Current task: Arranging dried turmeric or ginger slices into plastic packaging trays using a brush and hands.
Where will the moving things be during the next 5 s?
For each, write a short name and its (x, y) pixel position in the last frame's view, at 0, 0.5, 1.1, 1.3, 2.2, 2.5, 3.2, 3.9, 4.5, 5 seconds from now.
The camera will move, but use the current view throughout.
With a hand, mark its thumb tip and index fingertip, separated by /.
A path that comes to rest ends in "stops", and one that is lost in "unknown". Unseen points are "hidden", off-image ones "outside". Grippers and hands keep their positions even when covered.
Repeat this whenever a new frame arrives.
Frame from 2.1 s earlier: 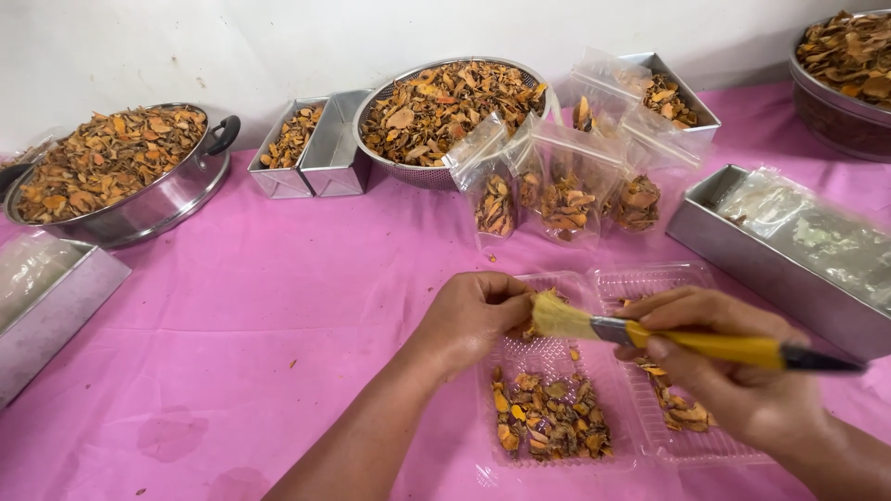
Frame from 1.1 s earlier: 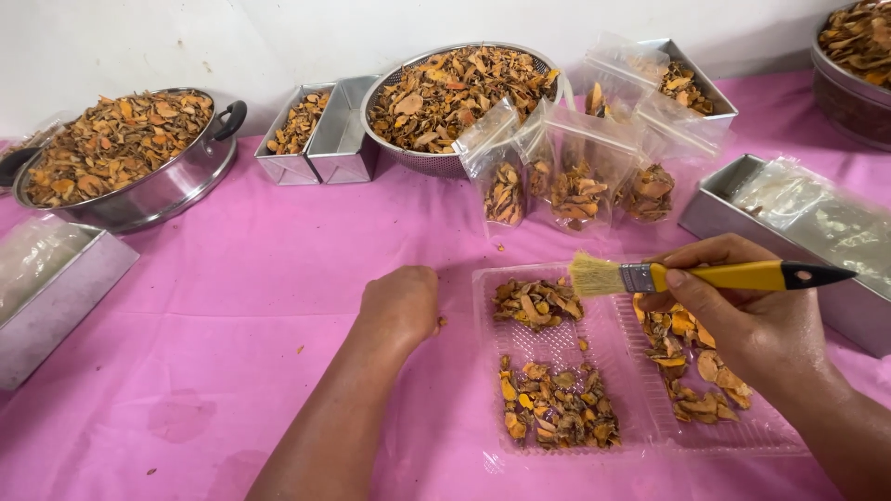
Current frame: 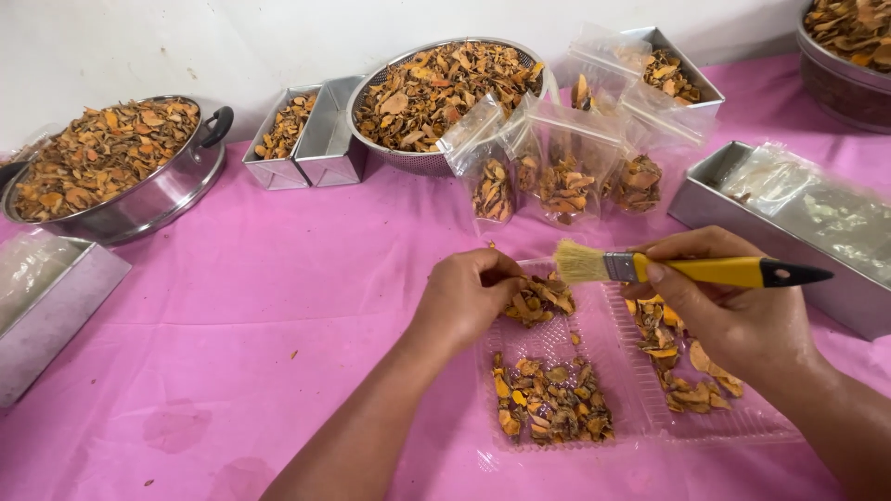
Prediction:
yellow-handled paintbrush: (686, 269) (703, 277) (696, 282) (695, 281) (667, 281) (652, 273) (661, 284) (669, 286) (705, 266) (685, 293)
open clear clamshell tray with turmeric slices: (626, 354) (626, 354) (626, 354) (626, 354) (617, 351) (626, 335) stops
small dried turmeric slice: hidden hidden hidden hidden hidden hidden hidden hidden (555, 349) (538, 303)
left hand: (520, 286)/(525, 281) (548, 345)/(557, 339) (557, 362)/(558, 365) (542, 354)/(549, 366) (493, 270)/(507, 271) (496, 296)/(518, 282) (553, 394)/(551, 370) (521, 373)/(548, 387) (537, 351)/(554, 346) (528, 299)/(532, 284)
right hand: (648, 276)/(646, 262) (661, 277)/(656, 264) (659, 281)/(650, 269) (659, 282)/(649, 269) (633, 288)/(630, 280) (628, 278)/(628, 269) (629, 289)/(630, 277) (634, 290)/(634, 280) (666, 266)/(663, 261) (654, 294)/(645, 288)

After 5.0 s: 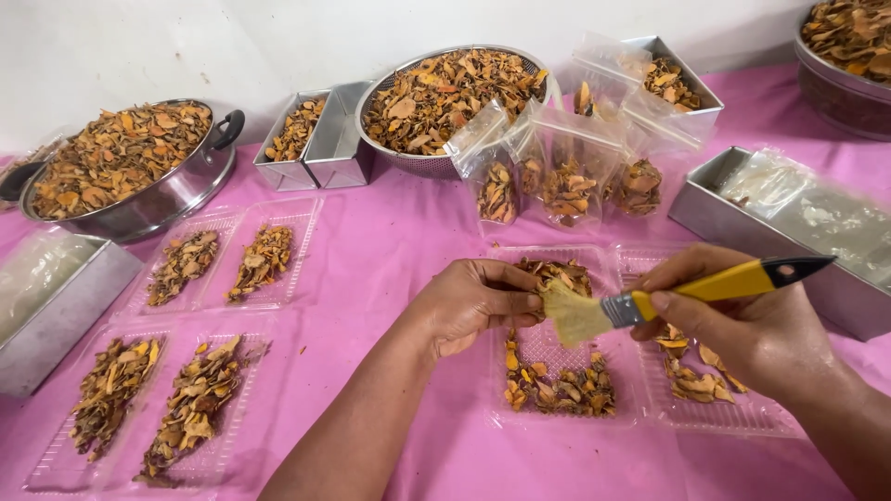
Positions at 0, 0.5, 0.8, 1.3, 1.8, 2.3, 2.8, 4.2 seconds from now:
yellow-handled paintbrush: (684, 296) (708, 298) (703, 302) (692, 267) (706, 244) (681, 254) (648, 280) (652, 287)
small dried turmeric slice: (542, 306) (547, 293) (547, 294) (552, 294) (535, 283) hidden hidden hidden
left hand: (531, 302)/(535, 287) (530, 287)/(531, 272) (532, 289)/(532, 274) (537, 297)/(545, 279) (526, 279)/(528, 263) (511, 264)/(518, 275) (484, 280)/(494, 257) (516, 334)/(533, 323)
right hand: (654, 297)/(646, 292) (671, 296)/(662, 287) (668, 299)/(658, 293) (677, 271)/(668, 265) (674, 246)/(669, 246) (650, 254)/(649, 253) (620, 291)/(614, 282) (632, 291)/(621, 282)

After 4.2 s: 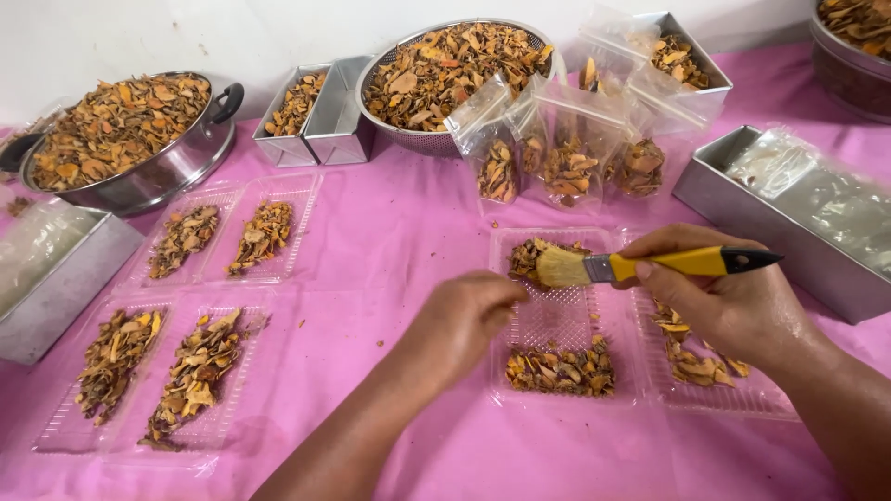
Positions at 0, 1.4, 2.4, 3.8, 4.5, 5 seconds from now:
yellow-handled paintbrush: (654, 264) (659, 264) (714, 292) (712, 260) (687, 309) (718, 266)
small dried turmeric slice: hidden hidden (565, 322) (560, 305) (560, 319) (549, 309)
left hand: (515, 309)/(532, 299) (533, 366)/(540, 374) (561, 335)/(564, 310) (551, 310)/(553, 293) (557, 324)/(557, 300) (548, 321)/(555, 298)
right hand: (634, 268)/(623, 259) (637, 268)/(627, 256) (696, 295)/(675, 288) (696, 269)/(680, 255) (676, 309)/(660, 305) (693, 274)/(676, 259)

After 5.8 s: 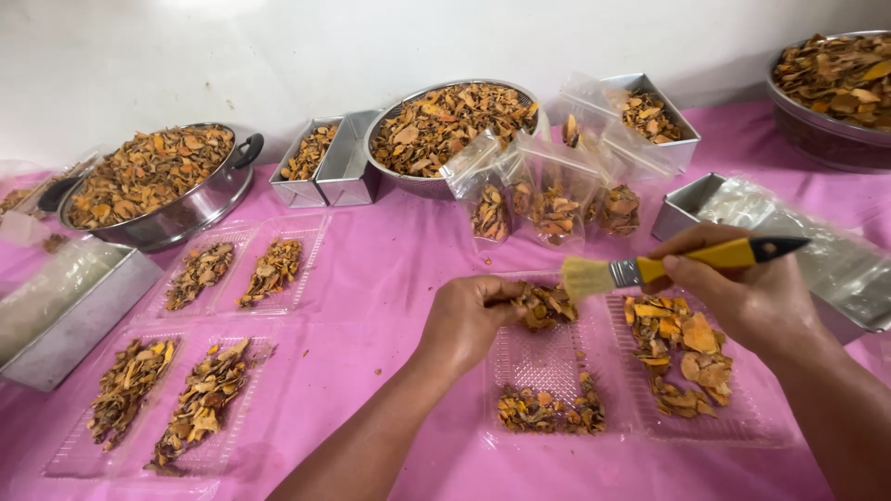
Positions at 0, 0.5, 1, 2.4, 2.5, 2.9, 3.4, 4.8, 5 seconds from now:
yellow-handled paintbrush: (682, 264) (676, 255) (671, 260) (660, 270) (664, 268) (682, 284) (662, 331) (676, 274) (679, 274)
left hand: (526, 309)/(527, 295) (526, 279)/(529, 291) (526, 284)/(540, 291) (561, 422)/(561, 421) (557, 414)/(559, 418) (562, 405)/(563, 396) (543, 389)/(542, 377) (517, 294)/(515, 292) (499, 306)/(507, 306)
right hand: (662, 266)/(654, 259) (660, 253)/(648, 254) (655, 256)/(643, 258) (643, 269)/(633, 269) (646, 267)/(636, 269) (664, 292)/(649, 280) (651, 346)/(630, 332) (662, 273)/(647, 270) (665, 271)/(649, 268)

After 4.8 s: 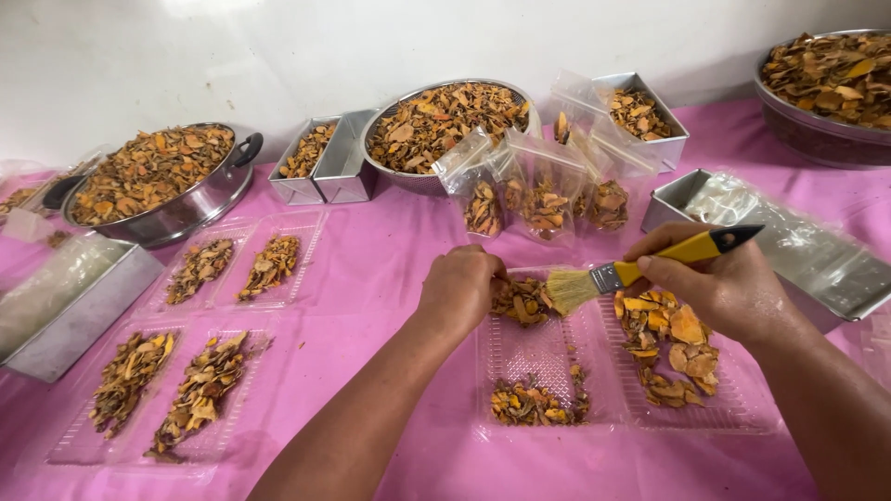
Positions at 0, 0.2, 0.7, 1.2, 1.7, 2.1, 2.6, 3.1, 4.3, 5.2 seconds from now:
yellow-handled paintbrush: (654, 263) (658, 263) (658, 261) (652, 268) (655, 265) (641, 295) (664, 253) (661, 255) (654, 265) (595, 358)
left hand: (505, 286)/(503, 284) (488, 298)/(496, 298) (527, 332)/(541, 349) (568, 405)/(560, 411) (581, 387)/(576, 389) (512, 320)/(516, 310) (513, 285)/(515, 283) (480, 294)/(494, 302) (501, 405)/(513, 414) (545, 412)/(548, 414)
right hand: (641, 262)/(628, 260) (644, 260)/(630, 258) (641, 259)/(630, 258) (636, 265)/(625, 262) (639, 264)/(625, 262) (626, 295)/(611, 284) (644, 251)/(633, 250) (642, 255)/(629, 254) (634, 264)/(624, 260) (599, 371)/(562, 353)

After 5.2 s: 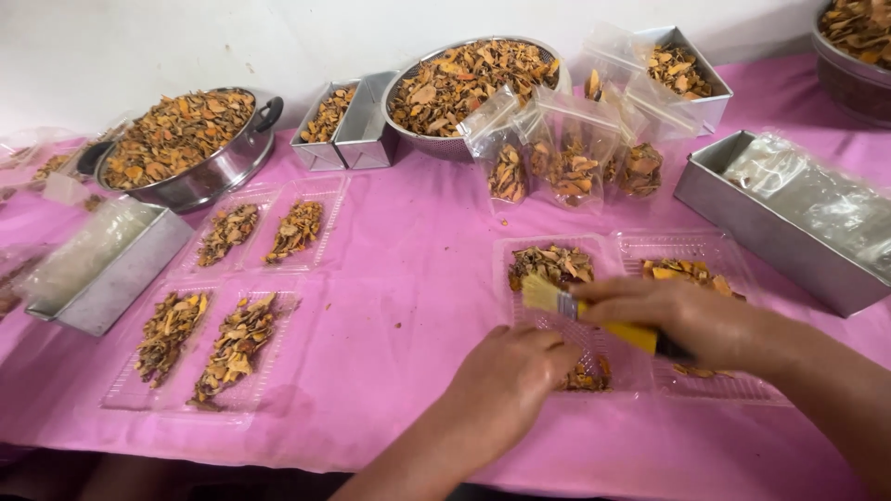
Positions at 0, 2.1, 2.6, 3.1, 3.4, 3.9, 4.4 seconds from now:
yellow-handled paintbrush: (613, 323) (577, 350) stops
stack of empty clear plastic bags: hidden hidden hidden outside (854, 177) (830, 178) (840, 175)
left hand: (560, 375)/(562, 377) (565, 373)/(563, 372) (558, 376)/(557, 375) (565, 376)/(572, 369) (546, 370)/(559, 358) (540, 382)/(567, 366) (543, 387)/(564, 373)

